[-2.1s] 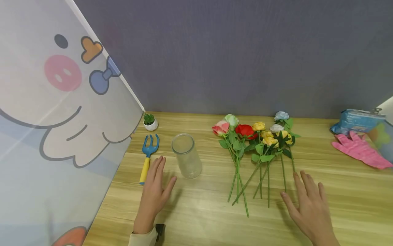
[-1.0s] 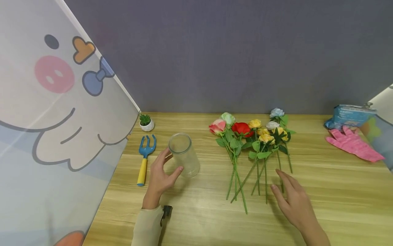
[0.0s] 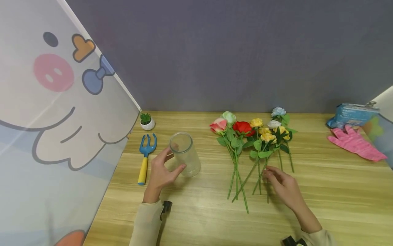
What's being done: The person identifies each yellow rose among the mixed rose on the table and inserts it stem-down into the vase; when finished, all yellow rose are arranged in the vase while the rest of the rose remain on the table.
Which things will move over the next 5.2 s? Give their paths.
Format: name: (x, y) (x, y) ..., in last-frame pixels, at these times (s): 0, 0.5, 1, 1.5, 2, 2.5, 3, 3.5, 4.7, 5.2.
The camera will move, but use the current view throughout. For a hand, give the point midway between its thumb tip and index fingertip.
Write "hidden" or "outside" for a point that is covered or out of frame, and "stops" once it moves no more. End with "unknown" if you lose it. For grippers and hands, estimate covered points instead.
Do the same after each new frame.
yellow rose with light green leaves: (259, 157) (259, 157) (259, 157) (258, 156) (259, 156) (263, 153) (268, 151) (280, 148) (292, 148) (296, 147)
right hand: (269, 172) (264, 168) (261, 166) (261, 165) (261, 164) (264, 163) (267, 160) (277, 155) (289, 153) (292, 153)

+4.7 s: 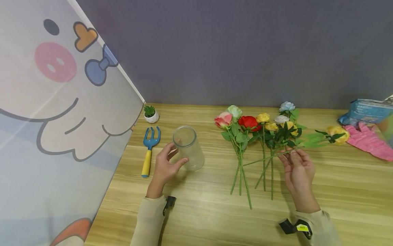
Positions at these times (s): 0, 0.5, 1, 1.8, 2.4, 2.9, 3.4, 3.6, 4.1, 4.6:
yellow rose with light green leaves: (301, 146) (304, 146) (310, 147) (314, 149) (308, 146) (301, 134) (290, 121) (286, 117) (274, 109) (256, 102)
right hand: (297, 150) (300, 151) (305, 150) (305, 151) (297, 149) (289, 139) (278, 126) (275, 123) (263, 115) (243, 113)

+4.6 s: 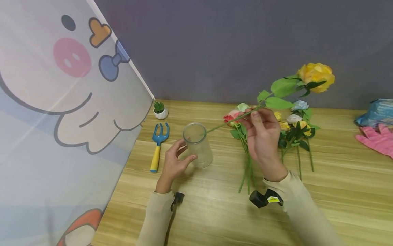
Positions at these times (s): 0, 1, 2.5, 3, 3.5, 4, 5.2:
yellow rose with light green leaves: (269, 100) (224, 100) (195, 110) (190, 120) stops
right hand: (255, 110) (214, 112) (193, 117) (191, 122) (240, 123) (285, 127) (306, 138)

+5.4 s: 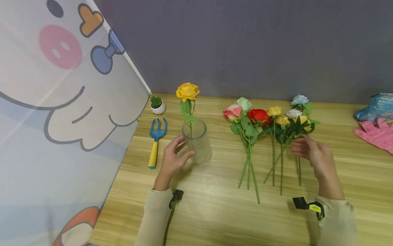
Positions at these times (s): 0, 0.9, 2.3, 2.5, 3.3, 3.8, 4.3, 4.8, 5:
yellow rose with dark green leaves: (289, 140) (289, 140) (287, 141) (288, 141) (296, 138) (304, 136) (309, 135) stops
right hand: (306, 139) (297, 146) (289, 148) (289, 147) (295, 146) (302, 142) (305, 141) (308, 140) (308, 140)

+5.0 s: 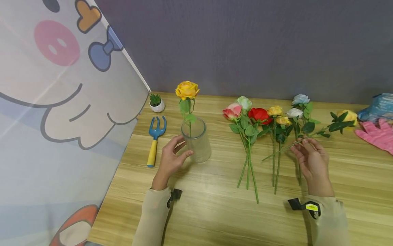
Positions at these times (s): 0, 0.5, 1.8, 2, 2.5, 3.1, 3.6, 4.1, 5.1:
yellow rose with dark green leaves: (311, 135) (312, 134) (315, 133) (316, 133) (317, 134) (318, 134) (319, 133) (316, 133) (312, 126)
right hand: (309, 141) (309, 140) (313, 138) (313, 138) (313, 139) (314, 140) (311, 139) (305, 138) (300, 133)

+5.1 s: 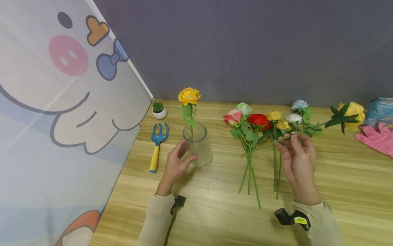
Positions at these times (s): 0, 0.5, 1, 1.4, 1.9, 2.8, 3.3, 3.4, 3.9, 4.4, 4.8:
yellow rose with dark green leaves: (308, 129) (303, 122) (296, 116) (292, 113) (283, 107) (257, 99) (247, 98) (245, 98) (237, 100) (230, 101) (226, 102)
right hand: (297, 136) (292, 128) (284, 119) (279, 117) (270, 111) (241, 105) (231, 105) (229, 105) (224, 109) (215, 112) (213, 116)

